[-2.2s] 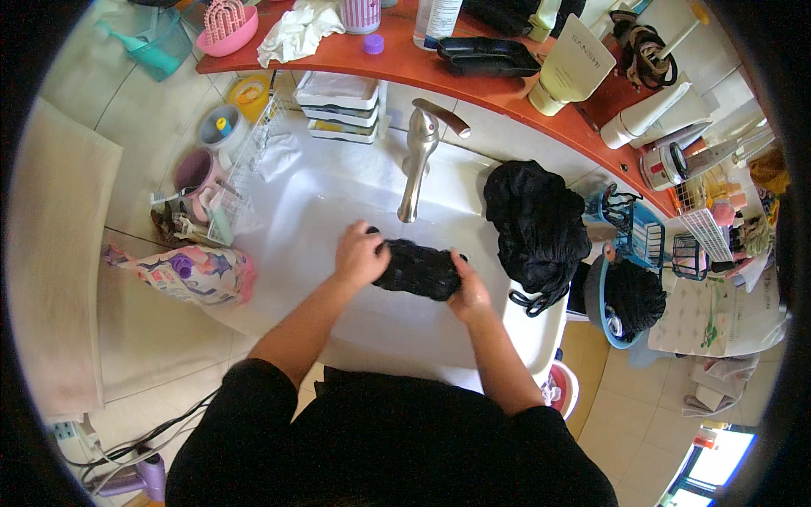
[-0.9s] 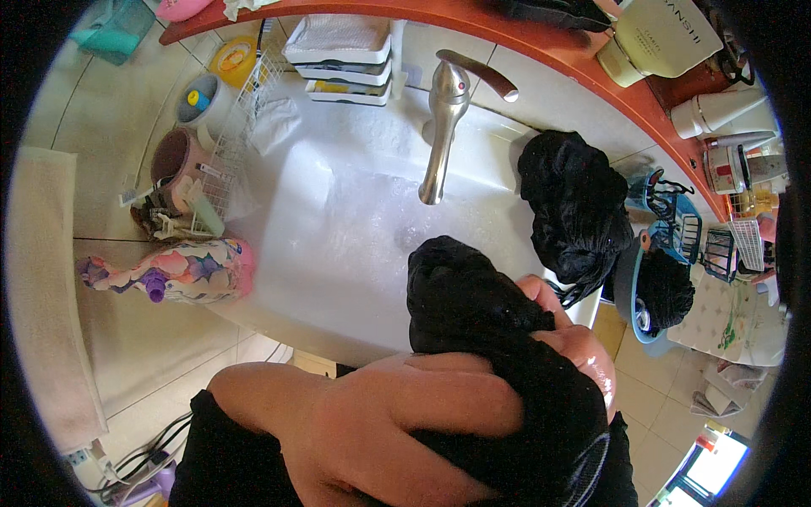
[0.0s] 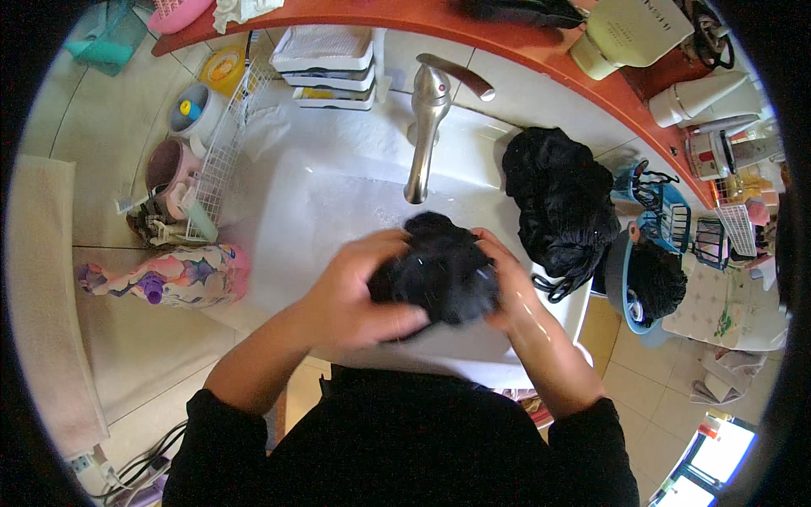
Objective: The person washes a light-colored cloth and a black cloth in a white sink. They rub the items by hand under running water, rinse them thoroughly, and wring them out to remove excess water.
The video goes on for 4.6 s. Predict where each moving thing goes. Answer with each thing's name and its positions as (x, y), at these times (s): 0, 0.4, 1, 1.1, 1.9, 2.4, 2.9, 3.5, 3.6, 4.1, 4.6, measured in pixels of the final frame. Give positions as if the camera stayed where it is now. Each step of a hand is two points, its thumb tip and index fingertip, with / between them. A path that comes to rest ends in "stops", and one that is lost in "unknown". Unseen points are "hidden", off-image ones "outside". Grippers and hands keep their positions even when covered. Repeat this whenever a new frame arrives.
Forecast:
small wet black cloth: (437, 274) (408, 243) (446, 255) (434, 251) (433, 257) (417, 248) (407, 241) (410, 248) (407, 244) (380, 232) (420, 250)
left hand: (414, 317)/(417, 273) (376, 257)/(361, 217) (455, 255)/(446, 257) (412, 228)/(409, 227) (430, 281)/(427, 247) (309, 229)/(311, 209) (378, 250)/(374, 235) (377, 223)/(388, 221) (378, 194)/(396, 195) (53, 124)/(88, 71) (414, 260)/(407, 186)
right hand: (472, 241)/(464, 236) (475, 241)/(473, 239) (447, 220)/(421, 226) (455, 221)/(435, 227) (445, 237)/(431, 239) (501, 249)/(507, 232) (460, 288)/(462, 260) (440, 287)/(445, 252) (439, 280)/(447, 244) (557, 204)/(561, 200) (483, 216)/(476, 200)

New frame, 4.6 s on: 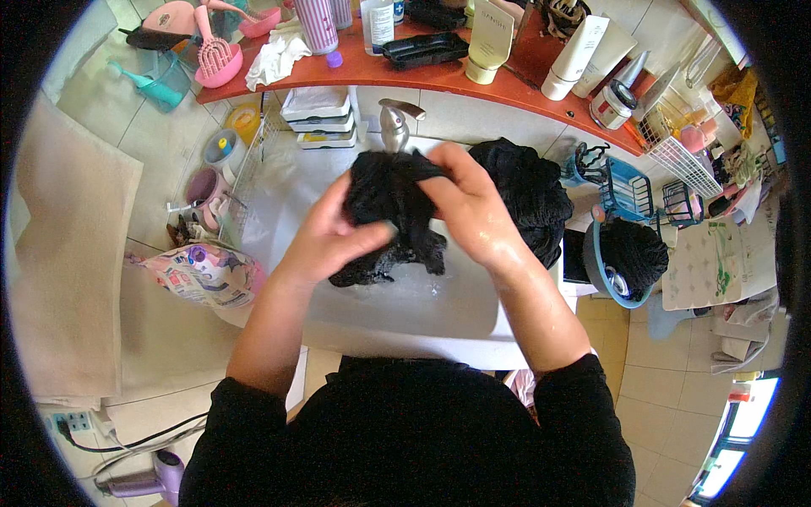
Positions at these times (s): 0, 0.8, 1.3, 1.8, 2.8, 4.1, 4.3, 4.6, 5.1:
small wet black cloth: (388, 213) (414, 236) (396, 212) (418, 264) (445, 276) (405, 267) (405, 258) (411, 248) (397, 235)
left hand: (384, 219)/(378, 175) (402, 198)/(416, 190) (296, 198)/(310, 189) (397, 274)/(368, 246) (416, 273)/(414, 263) (383, 242)/(415, 259) (374, 233)/(410, 232) (381, 225)/(410, 219) (367, 208)/(400, 200)
right hand: (424, 183)/(419, 175) (415, 291)/(437, 236) (464, 212)/(448, 195) (447, 251)/(465, 236) (451, 257)/(441, 260) (402, 268)/(406, 256) (401, 254)/(409, 236) (424, 250)/(420, 226) (438, 234)/(412, 231)

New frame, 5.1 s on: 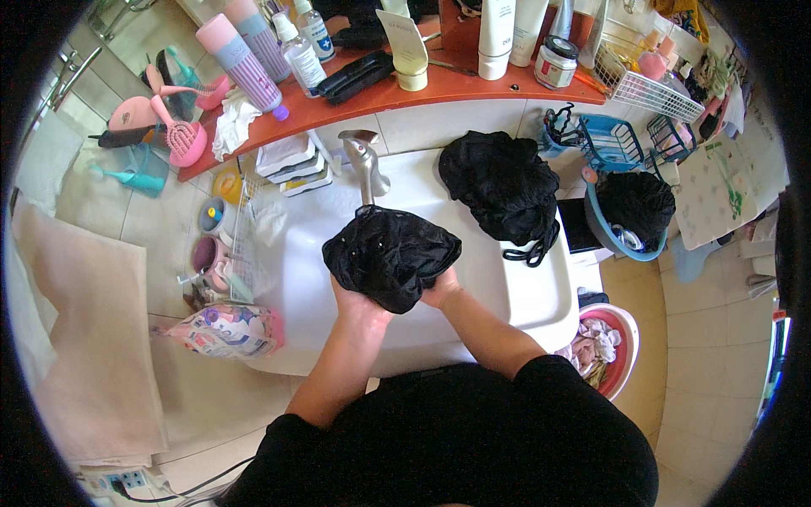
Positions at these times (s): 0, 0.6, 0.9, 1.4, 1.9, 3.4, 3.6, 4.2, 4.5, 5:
small wet black cloth: (390, 256) (418, 259) (442, 275) (375, 296) (333, 325) stops
metal faucet lever: (359, 136) (359, 136) (359, 136) (359, 136) (359, 136) (369, 144) (373, 149) (366, 147) stops
left hand: (347, 240)/(375, 224) (425, 275)/(416, 275) (465, 311)/(461, 312) (365, 292)/(353, 290) (332, 339)/(311, 334) (330, 336)/(309, 330) (331, 336)/(310, 328) stops
right hand: (434, 242)/(409, 246) (427, 235)/(400, 251) (412, 271)/(410, 277) (390, 233)/(386, 240) (410, 270)/(397, 264) (387, 142)/(380, 167) (405, 157)/(400, 173) (378, 150)/(388, 171) stops

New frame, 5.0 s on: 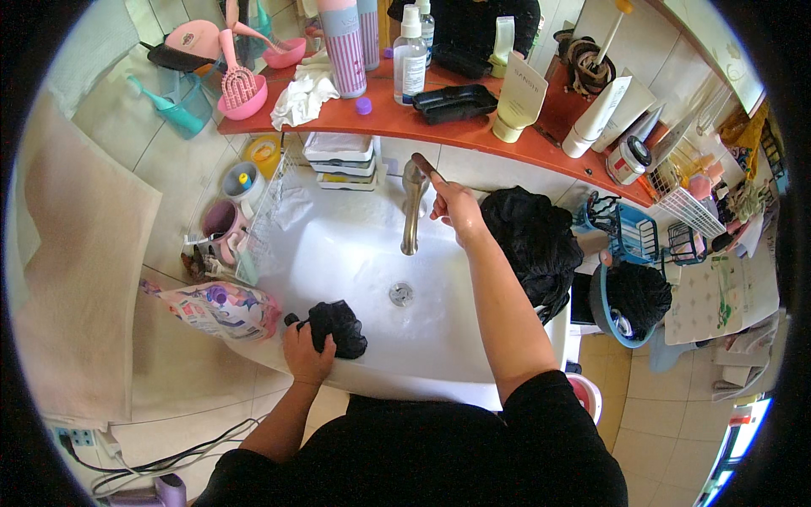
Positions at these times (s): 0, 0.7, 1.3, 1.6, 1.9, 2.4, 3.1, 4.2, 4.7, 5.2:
crumpled white cloth: (303, 99) (303, 99) (303, 99) (303, 99) (303, 99) (303, 99) (293, 101) hidden (236, 123) (287, 100)
metal faucet lever: (428, 171) (428, 172) (429, 170) (428, 170) (428, 169) (411, 166) (411, 166) (411, 166) (407, 163) (402, 160)
left hand: (328, 337)/(310, 324) (331, 337)/(313, 323) (335, 337)/(318, 323) (337, 338)/(319, 324) (340, 338)/(323, 324) (338, 338)/(321, 324) (345, 340)/(330, 327) (341, 341)/(325, 326) stops
right hand: (435, 174)/(441, 200) (437, 177)/(439, 202) (439, 182)/(440, 205) (453, 184)/(448, 203) (463, 187)/(458, 201) (437, 263)/(447, 239) (303, 104)/(296, 90) unknown

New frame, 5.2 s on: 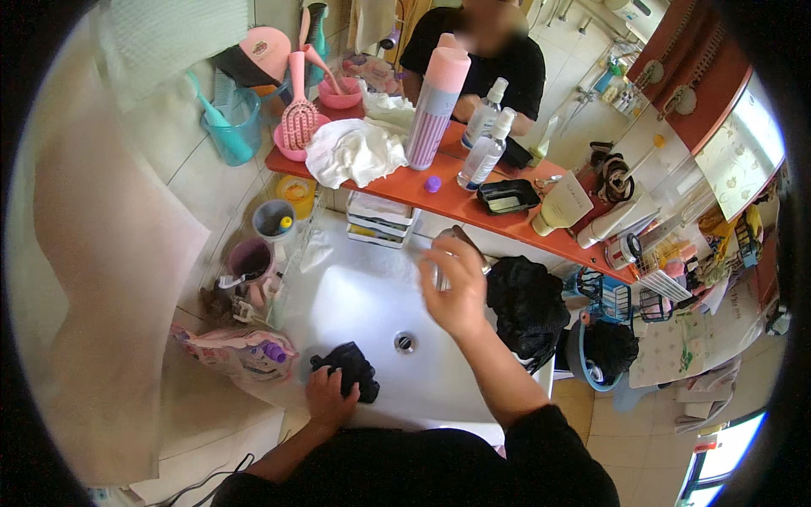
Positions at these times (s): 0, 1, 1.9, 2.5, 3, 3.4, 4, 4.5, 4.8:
small wet black cloth: (350, 371) (352, 369) (352, 369) (422, 339) (404, 331) (436, 354) (421, 341) (405, 337) (437, 359)
left hand: (354, 383)/(339, 369) (352, 385)/(336, 368) (350, 385)/(334, 368) (399, 324)/(405, 324) (380, 330)/(366, 303) (427, 367)/(424, 366) (370, 320)/(365, 299) (380, 345)/(374, 329) (442, 383)/(441, 364)
right hand: (428, 262)/(438, 251) (414, 304)/(403, 303) (408, 331)/(401, 339) (459, 353)/(450, 359) (476, 363)/(470, 360) (466, 361)/(449, 366) (479, 346)/(478, 342) (456, 373)/(450, 379) (458, 348)/(435, 348)

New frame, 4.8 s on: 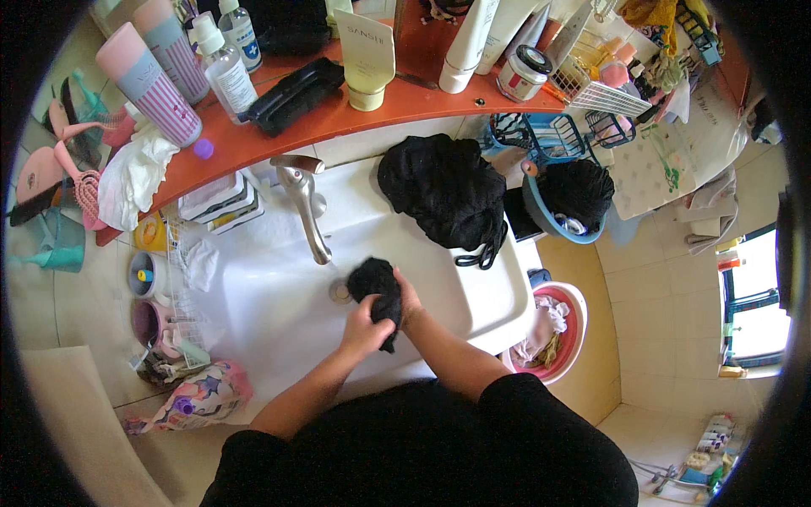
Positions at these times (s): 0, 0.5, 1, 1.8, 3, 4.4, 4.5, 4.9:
small wet black cloth: (376, 294) (350, 284) (359, 279) (354, 288) (365, 287) (395, 292) (398, 295) (357, 296)
left hand: (389, 321)/(381, 299) (317, 303)/(304, 293) (346, 309)/(339, 300) (309, 294)/(297, 281) (331, 292)/(329, 293) (434, 339)/(436, 322) (438, 334)/(434, 324) (323, 324)/(315, 328)
right hand: (395, 269)/(373, 280) (395, 267)/(388, 270) (417, 285)/(415, 292) (410, 273)/(403, 267) (393, 264)/(380, 267) (413, 267)/(390, 281) (399, 270)/(378, 283) (400, 260)/(393, 259)

